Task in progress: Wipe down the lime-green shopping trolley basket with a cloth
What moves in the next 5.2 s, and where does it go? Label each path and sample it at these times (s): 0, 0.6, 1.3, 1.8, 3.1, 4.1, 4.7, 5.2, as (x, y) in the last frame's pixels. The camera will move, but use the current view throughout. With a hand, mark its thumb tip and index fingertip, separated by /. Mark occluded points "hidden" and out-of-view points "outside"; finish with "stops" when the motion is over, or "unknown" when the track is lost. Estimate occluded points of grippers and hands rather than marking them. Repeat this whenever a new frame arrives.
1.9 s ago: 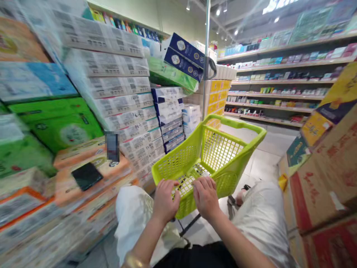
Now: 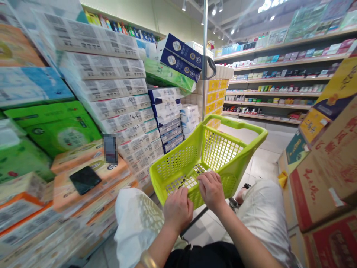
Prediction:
small white cloth: (210, 173) (213, 170) hidden hidden (193, 181) (208, 173) (207, 173) hidden
right hand: (200, 181)/(196, 181) (203, 180)/(198, 179) (194, 187)/(189, 188) (196, 184)/(191, 185) (192, 189)/(185, 183) (200, 182)/(194, 181) (200, 183)/(194, 183) (196, 186)/(189, 185)

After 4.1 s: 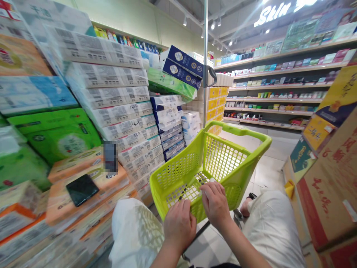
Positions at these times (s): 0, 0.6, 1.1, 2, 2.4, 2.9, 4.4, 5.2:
small white cloth: (212, 182) (211, 183) hidden hidden (213, 180) hidden (196, 191) (202, 184)
right hand: (204, 193)/(197, 191) (203, 194)/(197, 193) (199, 197)/(192, 196) (201, 194)/(195, 194) (204, 190)/(198, 190) (200, 193)/(194, 194) (197, 195)/(192, 197) (198, 194)/(192, 196)

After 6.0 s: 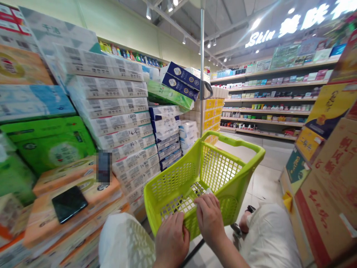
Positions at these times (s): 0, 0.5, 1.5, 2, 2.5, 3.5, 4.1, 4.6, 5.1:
lime-green shopping trolley: (201, 182) (202, 181) (205, 186) (206, 186) (205, 188) (203, 191) stops
small white cloth: (208, 193) (202, 198) (202, 199) (214, 194) (210, 196) (212, 197) (225, 192) (229, 191) (229, 190)
left hand: (181, 225)/(185, 217) (181, 227)/(185, 218) (177, 227)/(179, 223) (173, 223)/(173, 222) (188, 224)/(192, 205) (191, 232)/(194, 214) stops
right hand: (200, 205)/(193, 206) (195, 211)/(188, 210) (194, 213)/(187, 211) (204, 205)/(197, 202) (198, 210)/(192, 208) (203, 208)/(195, 205) (214, 203)/(206, 198) (217, 202)/(209, 196) (218, 201)/(210, 195)

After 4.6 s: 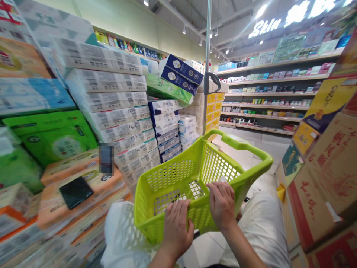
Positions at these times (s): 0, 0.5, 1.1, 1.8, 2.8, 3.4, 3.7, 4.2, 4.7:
small white cloth: (223, 181) (223, 180) (216, 184) (213, 185) (218, 184) (220, 182) (214, 184) (217, 184) (220, 182)
right hand: (211, 190)/(204, 186) (212, 190)/(206, 185) (205, 194)/(197, 190) (204, 195)/(197, 190) (213, 188)/(207, 181) (215, 185)/(211, 179) (205, 194)/(198, 188) (206, 193)/(200, 189) (209, 193)/(201, 188)

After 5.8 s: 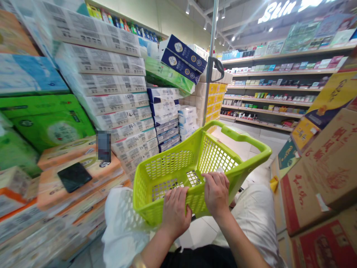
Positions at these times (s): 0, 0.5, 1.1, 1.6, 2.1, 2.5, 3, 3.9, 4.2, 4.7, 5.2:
lime-green shopping trolley: (198, 171) (197, 171) (198, 170) (199, 171) (198, 172) (195, 173) (194, 173) (201, 170) (201, 169) (201, 171) (206, 171)
small white cloth: (219, 172) (219, 172) (238, 163) (227, 168) (244, 169) (235, 168) (234, 169) (232, 169) (240, 167) (267, 165) (265, 179)
left hand: (186, 206)/(189, 190) (186, 206)/(190, 189) (177, 196)/(182, 186) (202, 194)/(205, 174) (206, 199)/(210, 178) (204, 200)/(208, 180) (202, 200)/(206, 179) (204, 194)/(211, 177) (202, 190)/(208, 173) (204, 188)/(208, 179) (203, 178)/(202, 180)
right hand: (207, 181)/(201, 176) (207, 180)/(201, 176) (229, 168)/(223, 163) (213, 175)/(207, 171) (239, 169)/(232, 164) (233, 170)/(227, 164) (230, 173)/(223, 167) (217, 177)/(211, 172) (237, 170)/(230, 164) (269, 163)/(261, 159) (271, 183)/(264, 180)

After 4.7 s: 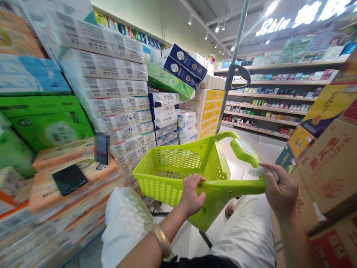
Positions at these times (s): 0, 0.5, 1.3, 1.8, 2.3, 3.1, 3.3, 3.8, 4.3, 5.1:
lime-green shopping trolley: (199, 176) (205, 176) (201, 168) (196, 163) (194, 162) stops
small white cloth: (264, 172) (262, 186) (232, 164) (226, 162) (202, 160) (198, 157) (194, 154) (188, 154) (194, 157) (200, 163)
left hand: (202, 193)/(206, 184) (201, 183)/(200, 185) (207, 195)/(213, 183) (193, 180)/(191, 182) (205, 184)/(197, 179) (198, 183)/(186, 179) (191, 174)/(180, 176) (181, 161)/(181, 163) (182, 164)/(181, 166) (183, 166)/(178, 175)
right hand: (266, 170)/(259, 166) (268, 190)/(261, 187) (232, 166)/(226, 163) (228, 160)/(223, 162) (201, 162)/(194, 161) (199, 157)/(195, 156) (195, 155)/(191, 155) (190, 155)/(185, 153) (197, 159)/(193, 155) (202, 167)/(197, 160)

